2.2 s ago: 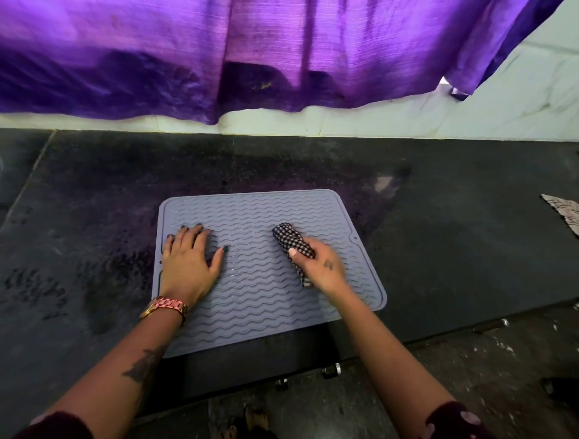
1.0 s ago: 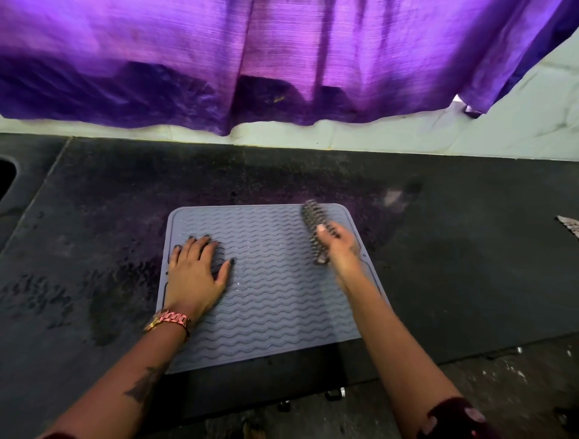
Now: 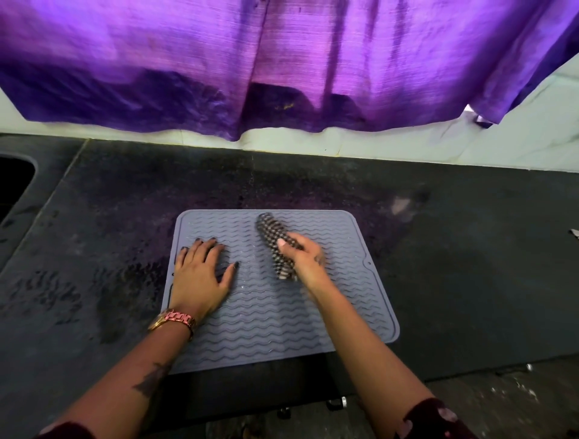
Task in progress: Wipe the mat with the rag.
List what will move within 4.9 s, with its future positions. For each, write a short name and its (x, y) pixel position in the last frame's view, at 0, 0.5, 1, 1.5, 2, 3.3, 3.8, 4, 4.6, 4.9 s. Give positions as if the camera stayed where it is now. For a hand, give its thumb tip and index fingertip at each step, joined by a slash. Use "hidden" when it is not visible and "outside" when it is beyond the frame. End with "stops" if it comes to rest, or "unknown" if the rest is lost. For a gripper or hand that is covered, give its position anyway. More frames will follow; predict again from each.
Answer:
black-and-white checkered rag: (278, 244) (335, 231) (242, 243) (352, 237) (265, 240) (318, 233) (252, 239) (269, 226) (240, 223) (250, 224)
left hand: (235, 262)/(221, 246) (235, 262)/(221, 245) (227, 258)/(215, 240) (175, 261)/(174, 245) stops
right hand: (278, 245)/(279, 237) (330, 231)/(344, 225) (237, 247)/(249, 235) (350, 238)/(362, 233) (257, 243)/(272, 232) (313, 231)/(325, 228) (239, 243)/(257, 230) (265, 224)/(275, 215) (235, 219)/(242, 211) (236, 230)/(261, 223)

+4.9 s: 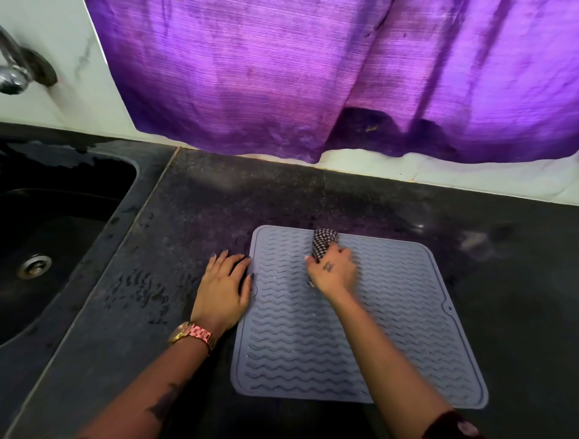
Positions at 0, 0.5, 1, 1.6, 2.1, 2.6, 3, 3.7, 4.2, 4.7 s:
black-and-white checkered rag: (323, 247) (257, 257) (441, 285) (399, 290) (326, 286) (262, 295) (372, 304) (288, 298) (349, 298) (330, 300)
right hand: (310, 253)/(333, 247) (251, 256)/(260, 244) (441, 289)/(448, 280) (386, 298)/(405, 282) (316, 294)/(331, 272) (257, 298)/(263, 278) (362, 294)/(367, 290) (281, 296)/(291, 289) (350, 287)/(339, 281) (312, 304)/(341, 275)

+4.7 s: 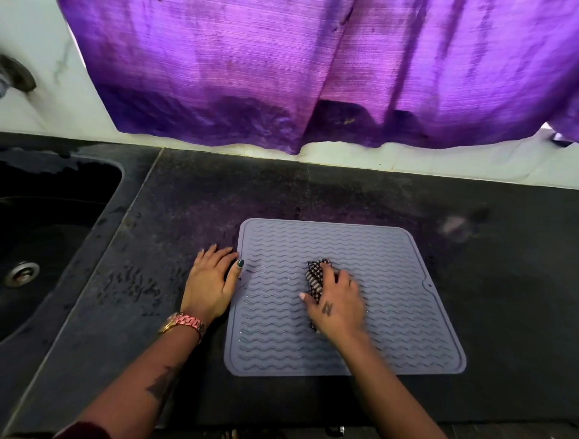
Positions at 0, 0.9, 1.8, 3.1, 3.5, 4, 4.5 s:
black-and-white checkered rag: (317, 284) (299, 280) (316, 301) (301, 284) (283, 282) (333, 271) (282, 276)
right hand: (300, 289)/(326, 261) (302, 286)/(298, 258) (306, 288)/(301, 273) (288, 288)/(295, 263) (270, 286)/(270, 275) (331, 255)/(330, 250) (288, 276)/(277, 256)

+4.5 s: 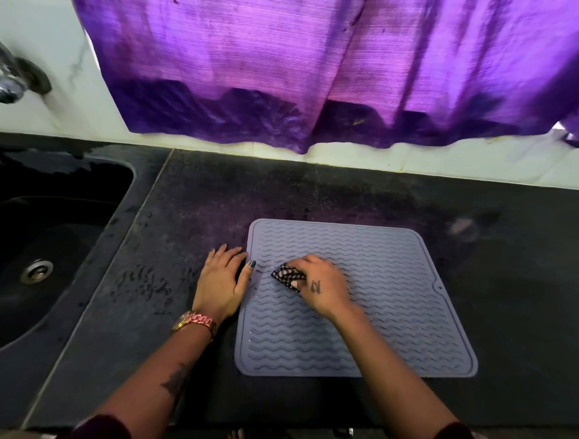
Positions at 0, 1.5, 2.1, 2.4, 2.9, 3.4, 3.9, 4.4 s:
black-and-white checkered rag: (291, 277) (272, 279) (306, 288) (283, 285) (287, 268) (354, 268) (336, 284) (298, 287)
left hand: (250, 262)/(245, 252) (250, 262)/(245, 252) (246, 262)/(244, 252) (245, 260)/(242, 246) (243, 258)/(236, 239) (243, 260)/(239, 245) stops
right hand: (297, 277)/(286, 256) (265, 278)/(263, 255) (302, 273)/(306, 263) (276, 271)/(276, 257) (286, 255)/(284, 251) (347, 260)/(339, 259) (329, 287)/(353, 280) (290, 287)/(312, 279)

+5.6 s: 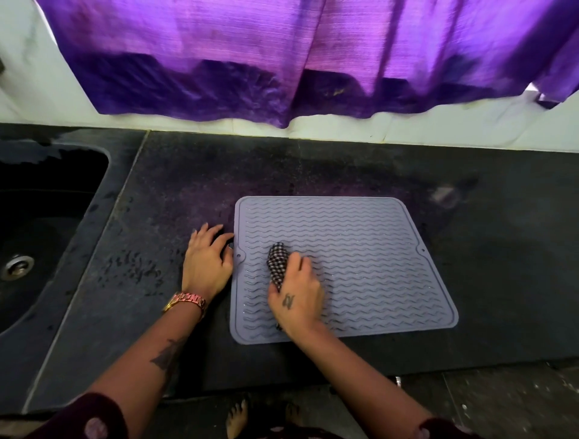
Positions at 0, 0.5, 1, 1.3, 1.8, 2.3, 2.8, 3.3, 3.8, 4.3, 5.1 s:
black-and-white checkered rag: (280, 271) (339, 259) (300, 273) (266, 280) (319, 296) (274, 301) (274, 270) (298, 308) (242, 311) (337, 234) (282, 176)
right hand: (269, 280)/(289, 260) (329, 252)/(341, 247) (292, 277)/(307, 261) (260, 279)/(264, 264) (327, 297)/(312, 276) (284, 307)/(269, 287) (275, 273)/(271, 251) (310, 315)/(294, 295) (251, 310)/(237, 294) (333, 221)/(324, 218) (281, 186)/(276, 161)

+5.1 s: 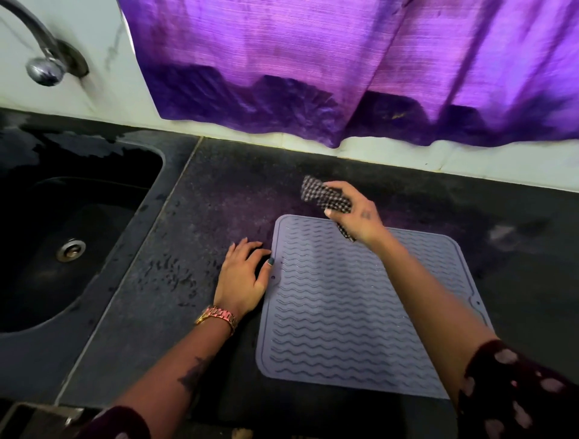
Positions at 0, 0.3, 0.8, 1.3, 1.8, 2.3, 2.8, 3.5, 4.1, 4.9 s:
black-and-white checkered rag: (329, 201) (301, 220) (299, 225) (297, 226) (294, 238) (295, 252) (298, 271) (294, 308) (292, 333) (318, 381)
right hand: (327, 211)/(325, 184) (300, 234)/(296, 210) (306, 230)/(304, 209) (321, 241)/(299, 210) (312, 252)/(293, 224) (313, 264)/(290, 237) (321, 280)/(297, 251) (316, 334)/(291, 295) (312, 356)/(285, 317) (340, 402)/(310, 368)

